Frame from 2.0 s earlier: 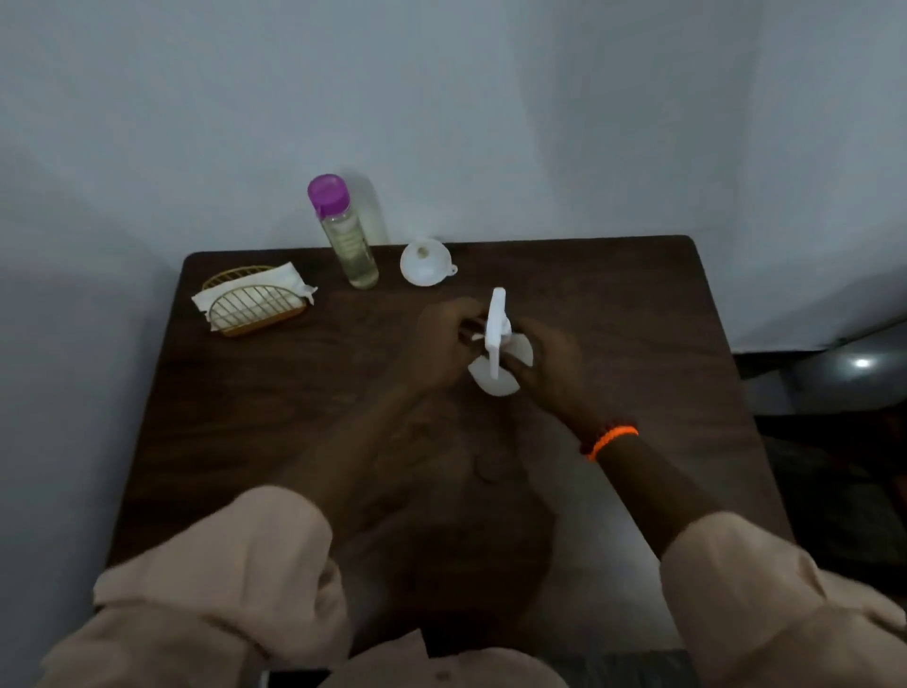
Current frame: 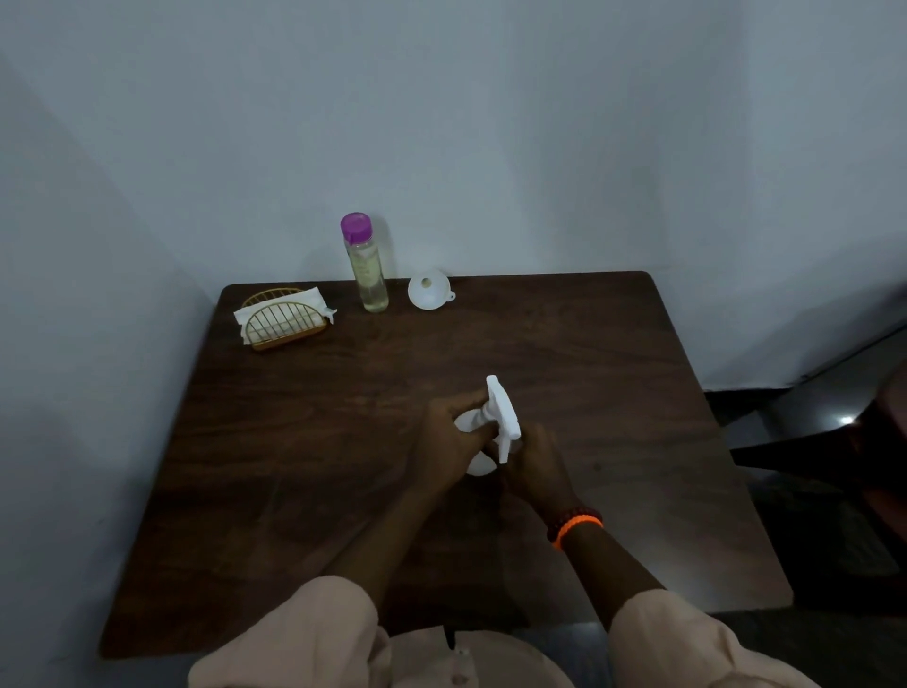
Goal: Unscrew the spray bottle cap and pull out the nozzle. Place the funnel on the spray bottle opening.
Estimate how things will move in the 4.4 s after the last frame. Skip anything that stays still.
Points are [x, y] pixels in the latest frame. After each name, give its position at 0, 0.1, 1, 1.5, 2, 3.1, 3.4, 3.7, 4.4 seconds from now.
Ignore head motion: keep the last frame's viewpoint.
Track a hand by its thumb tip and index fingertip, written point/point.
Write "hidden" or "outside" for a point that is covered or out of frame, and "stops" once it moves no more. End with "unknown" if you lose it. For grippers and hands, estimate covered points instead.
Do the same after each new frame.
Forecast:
white plastic spray bottle body: hidden [479, 444] [477, 440] [478, 440] [482, 441] [483, 442] [481, 445] [478, 464] [478, 464]
white trigger spray nozzle with tube: [500, 411] [506, 406] [588, 347] [531, 290] [325, 379] [332, 407] stops
left hand: [490, 419]/[478, 401] [496, 412]/[489, 395] [569, 350]/[579, 304] [526, 307]/[523, 266] [334, 395]/[330, 397] [352, 422]/[320, 425] [347, 418]/[304, 412] [380, 377]/[373, 365] [421, 300]/[412, 293]

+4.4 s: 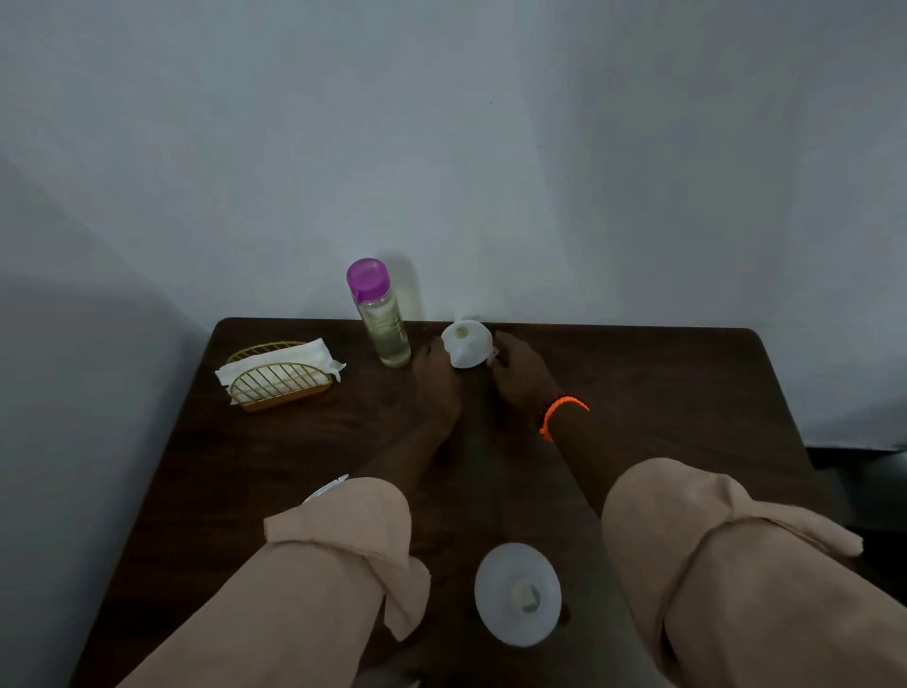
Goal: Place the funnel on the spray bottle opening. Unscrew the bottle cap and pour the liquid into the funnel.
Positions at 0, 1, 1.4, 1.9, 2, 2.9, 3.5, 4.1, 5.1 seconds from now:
white plastic funnel: [466, 343] [535, 648] [532, 632] [530, 618] [529, 623] stops
tall clear bottle: [385, 329] [385, 329] [385, 329] [385, 329] [385, 329] [385, 331] [423, 355] [520, 412] [510, 487]
purple bottle cap: [368, 278] [368, 278] [368, 278] [368, 278] [368, 278] [369, 281] [399, 262] [523, 316] [552, 354]
left hand: [451, 363]/[440, 350] [478, 643]/[477, 606] [481, 628]/[478, 597] [478, 612]/[473, 589] [480, 612]/[477, 589] [386, 309]/[353, 259] [412, 295]/[399, 224] [558, 356]/[513, 256] [659, 333]/[637, 305]
right hand: [493, 366]/[492, 345] [600, 661]/[590, 618] [588, 644]/[585, 605] [577, 631]/[575, 601] [576, 632]/[575, 608] [384, 359]/[406, 289] [393, 357]/[400, 313] [481, 414]/[512, 372] [482, 508]/[523, 444]

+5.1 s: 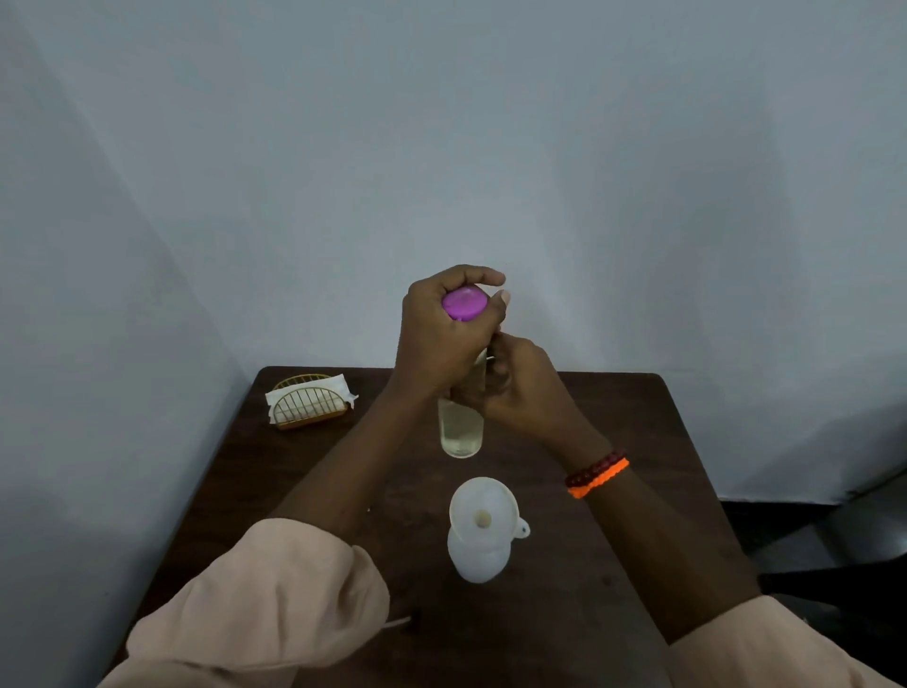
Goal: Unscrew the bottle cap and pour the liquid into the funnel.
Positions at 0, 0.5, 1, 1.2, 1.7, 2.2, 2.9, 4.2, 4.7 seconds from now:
tall clear bottle: [462, 404] [490, 387] [486, 396] [479, 405] [507, 405] [567, 426] [598, 492] [551, 510] [557, 509]
purple bottle cap: [465, 302] [483, 306] [479, 317] [468, 320] [496, 316] [389, 471] [403, 553] hidden hidden
left hand: [501, 295]/[495, 287] [496, 321]/[454, 283] [494, 334]/[460, 290] [515, 323]/[482, 279] [525, 326]/[490, 274] [412, 487]/[395, 452] [416, 546]/[409, 534] [457, 504]/[457, 521] [457, 505]/[457, 519]
right hand: [443, 386]/[462, 358] [466, 376]/[486, 344] [462, 386]/[482, 348] [454, 396]/[471, 351] [481, 400]/[499, 360] [543, 438]/[561, 398] [579, 515]/[594, 466] [558, 536]/[540, 466] [563, 535]/[541, 462]

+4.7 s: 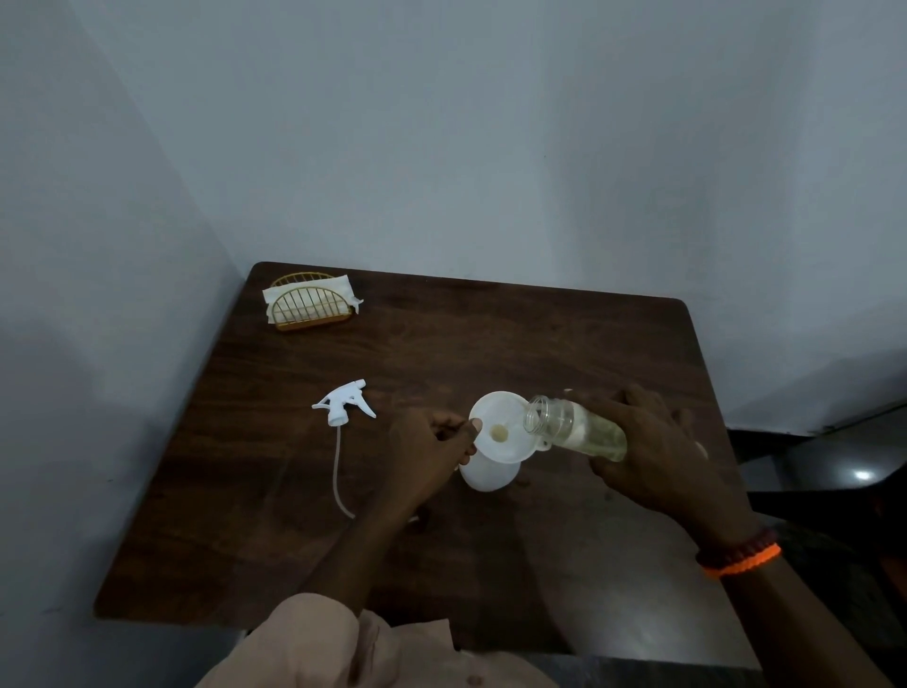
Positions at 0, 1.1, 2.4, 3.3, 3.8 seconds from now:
tall clear bottle: [588, 431] [603, 430] [608, 425] stops
right hand: [584, 455]/[569, 382] [594, 449]/[575, 380] [604, 450]/[582, 379] stops

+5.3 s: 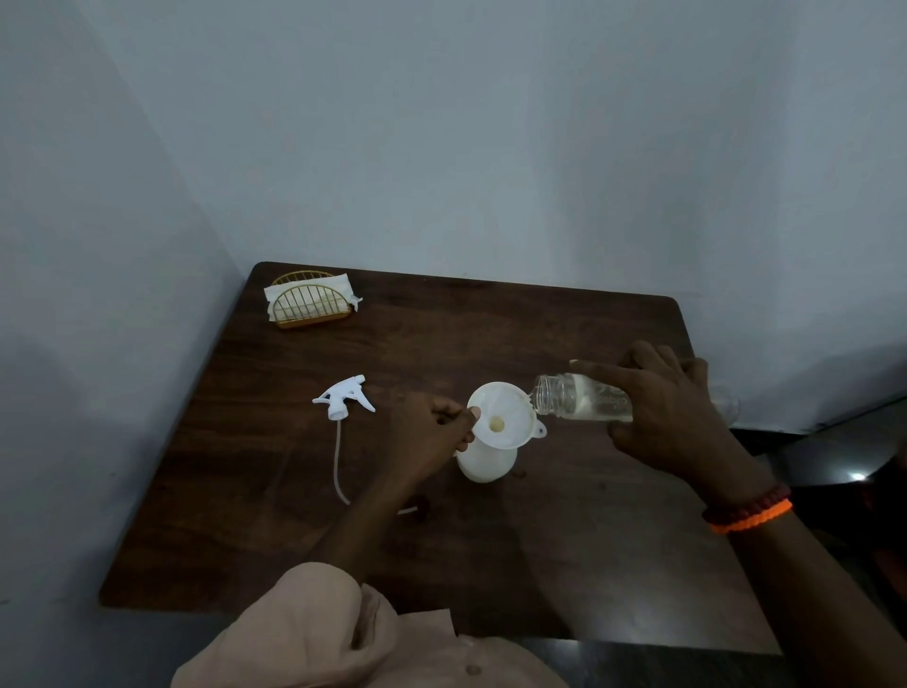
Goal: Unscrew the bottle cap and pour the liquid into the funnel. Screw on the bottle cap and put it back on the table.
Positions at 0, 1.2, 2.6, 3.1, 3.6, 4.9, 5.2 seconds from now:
tall clear bottle: [607, 400] [579, 410] [593, 298] [554, 294] [547, 279] [502, 293] [487, 309]
purple bottle cap: hidden hidden [494, 237] [540, 195] [537, 161] [485, 157] [481, 170]
left hand: [475, 408]/[473, 424] [476, 412]/[475, 427] [510, 215]/[491, 232] [574, 211]/[543, 187] [550, 208]/[534, 119] [531, 160]/[535, 145] [548, 171]/[549, 107]
right hand: [607, 426]/[577, 356] [565, 448]/[564, 385] [555, 317]/[573, 271] [512, 303]/[533, 246] [508, 282]/[532, 220] [469, 288]/[485, 236] [452, 301]/[467, 249]

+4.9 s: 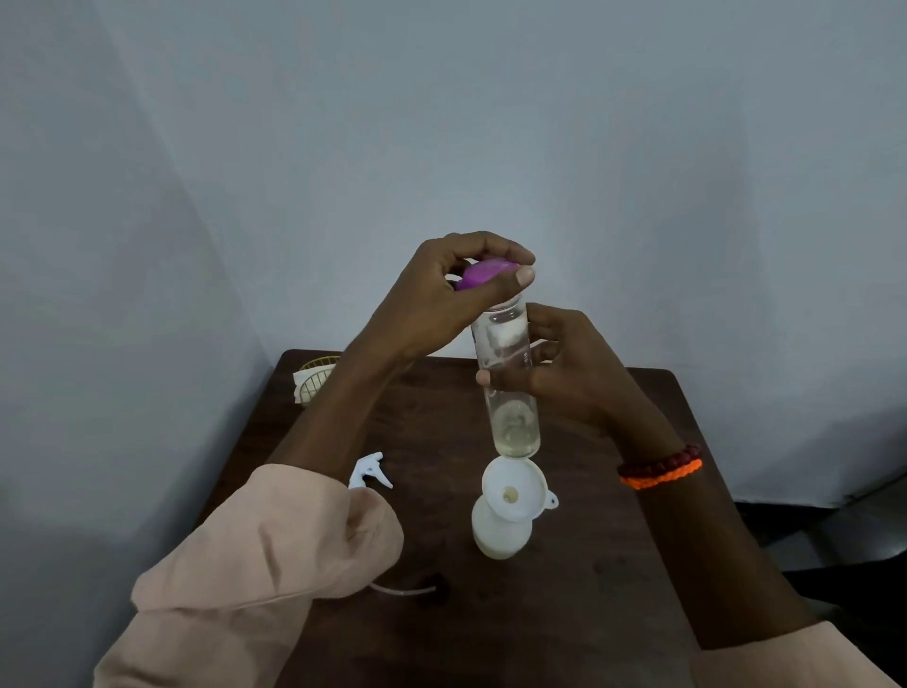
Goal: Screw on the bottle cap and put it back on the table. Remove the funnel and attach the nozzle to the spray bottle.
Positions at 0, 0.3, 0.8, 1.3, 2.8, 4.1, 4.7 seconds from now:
tall clear bottle: [506, 372] [494, 384] [482, 382] [477, 367] [430, 334] stops
purple bottle cap: [488, 274] [485, 283] [467, 288] [473, 274] [430, 297] stops
left hand: [521, 272]/[524, 261] [534, 281]/[532, 236] [522, 292]/[507, 236] [490, 291]/[476, 255] [439, 312]/[423, 291] [488, 462]/[488, 465] [485, 461]/[492, 464]
right hand: [479, 368]/[490, 326] [466, 379]/[476, 337] [449, 380]/[463, 329] [454, 364]/[467, 324] [433, 339]/[431, 318] [535, 475]/[528, 479] [544, 471]/[531, 471]

